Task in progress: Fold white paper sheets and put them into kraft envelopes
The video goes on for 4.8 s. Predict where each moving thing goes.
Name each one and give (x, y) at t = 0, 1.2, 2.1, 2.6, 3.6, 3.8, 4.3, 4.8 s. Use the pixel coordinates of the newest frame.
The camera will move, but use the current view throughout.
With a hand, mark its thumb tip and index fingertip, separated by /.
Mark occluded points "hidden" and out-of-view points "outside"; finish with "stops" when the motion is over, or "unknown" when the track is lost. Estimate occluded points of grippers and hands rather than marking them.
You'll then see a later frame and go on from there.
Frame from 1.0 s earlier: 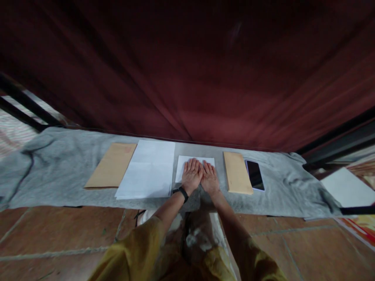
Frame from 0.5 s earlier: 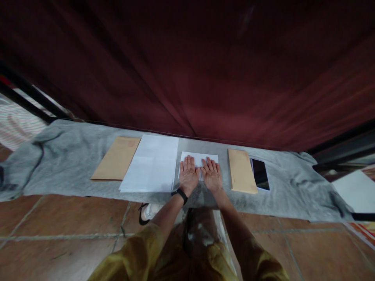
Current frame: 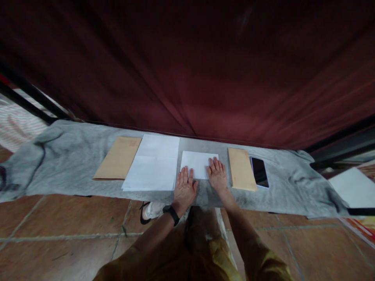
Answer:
folded white paper sheet: (199, 165) (200, 165) (204, 168) (207, 172) stops
left hand: (195, 182)/(192, 170) (197, 184)/(193, 170) (200, 185)/(201, 173) (192, 198)/(201, 184) (200, 206)/(204, 189) (200, 206)/(204, 189) (201, 198)/(204, 188) (199, 194)/(207, 187)
right hand: (208, 169)/(211, 160) (207, 160)/(209, 153) (213, 161)/(212, 160) (216, 174)/(217, 177) (199, 170)/(197, 162) (204, 165)/(204, 157) (212, 199)/(210, 185) (211, 201)/(211, 187)

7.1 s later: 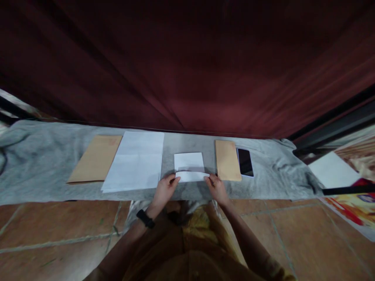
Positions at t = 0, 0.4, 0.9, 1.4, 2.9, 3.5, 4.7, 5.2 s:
left hand: (179, 178)/(179, 182) (177, 173)/(176, 175) (175, 176)/(173, 176) (175, 172)/(172, 174) (189, 179)/(187, 168) (190, 177)/(187, 166) (184, 176)/(183, 164) (187, 176)/(185, 164)
right hand: (206, 178)/(205, 182) (204, 173)/(204, 173) (203, 174)/(203, 176) (202, 171)/(204, 172) (202, 165)/(204, 167) (201, 162)/(204, 165) (188, 173)/(188, 164) (193, 173)/(194, 163)

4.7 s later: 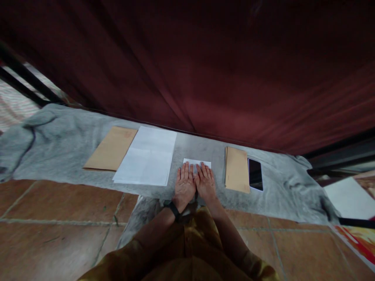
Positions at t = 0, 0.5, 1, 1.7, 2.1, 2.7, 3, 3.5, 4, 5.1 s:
folded white paper sheet: (197, 168) (197, 168) (197, 169) (203, 160) (199, 173) stops
left hand: (193, 178)/(193, 166) (195, 178)/(195, 166) (188, 170)/(187, 161) (202, 181)/(207, 173) (183, 172)/(179, 164) (186, 174)/(186, 171) (184, 175)/(182, 169) (202, 198)/(200, 181) (197, 207)/(196, 185) (195, 203)/(193, 184)
right hand: (197, 176)/(198, 166) (201, 177)/(203, 166) (201, 176)/(204, 166) (204, 166)/(201, 164) (209, 172)/(208, 170) (195, 184)/(194, 173) (198, 186)/(201, 174) (200, 188)/(203, 176) (200, 185)/(201, 174) (201, 182)/(207, 171)

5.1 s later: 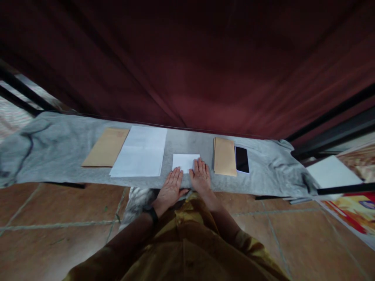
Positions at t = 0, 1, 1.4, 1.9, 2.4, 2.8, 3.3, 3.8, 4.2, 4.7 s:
folded white paper sheet: (186, 163) (186, 163) (186, 163) (186, 163) (186, 163) (186, 163) (186, 161) (186, 163) (187, 166) (193, 146)
left hand: (187, 190)/(183, 173) (187, 169)/(182, 158) (185, 170)/(186, 159) (180, 175)/(182, 165) (181, 176)/(189, 169) (176, 175)/(184, 169) (175, 168)/(177, 166) (171, 175)/(180, 169) (169, 176)/(180, 170) (178, 159)/(181, 155)
right hand: (191, 171)/(196, 161) (194, 170)/(198, 160) (190, 167)/(192, 158) (193, 169)/(197, 159) (194, 174)/(194, 164) (192, 176)/(188, 168) (198, 168)/(194, 166) (200, 172)/(194, 167) (196, 162)/(195, 156) (202, 153)/(200, 153)

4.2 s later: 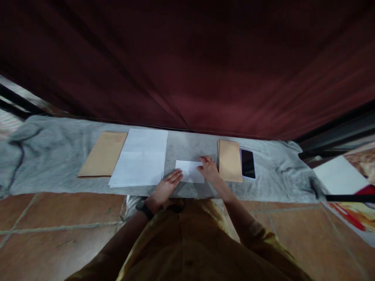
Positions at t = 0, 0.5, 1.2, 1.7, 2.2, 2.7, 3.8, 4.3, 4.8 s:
folded white paper sheet: (190, 172) (197, 154) (188, 180) (190, 169) stops
left hand: (172, 184)/(183, 177) (181, 168)/(184, 162) (184, 175)/(187, 173) (193, 186)/(196, 176) (186, 183)/(190, 173) (186, 184)/(190, 173) (186, 176)/(183, 164) (184, 176)/(181, 165) (187, 182)/(187, 170)
right hand: (200, 167)/(198, 160) (207, 162)/(205, 161) (200, 173)/(200, 172) (202, 174)/(202, 175) (203, 175)/(201, 174) (190, 177)/(189, 167) (192, 175)/(194, 164) (194, 174)/(198, 163) (196, 174)/(200, 163)

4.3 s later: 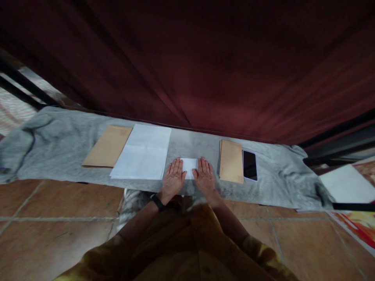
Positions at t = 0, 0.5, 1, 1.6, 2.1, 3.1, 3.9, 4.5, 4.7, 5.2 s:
left hand: (185, 173)/(182, 162) (187, 178)/(188, 166) (185, 192)/(183, 174) (185, 190)/(183, 174) (190, 178)/(192, 167) (189, 178)/(192, 167) (183, 164)/(186, 161) (183, 161)/(186, 154) (183, 160)/(187, 153) (191, 185)/(191, 171)
right hand: (194, 171)/(199, 161) (196, 172)/(201, 161) (201, 174)/(203, 163) (191, 175)/(191, 164) (193, 176)/(195, 165) (205, 168)/(204, 165) (207, 167)/(205, 166) (202, 171)/(203, 162) (191, 176)/(193, 166) (192, 179)/(194, 168)

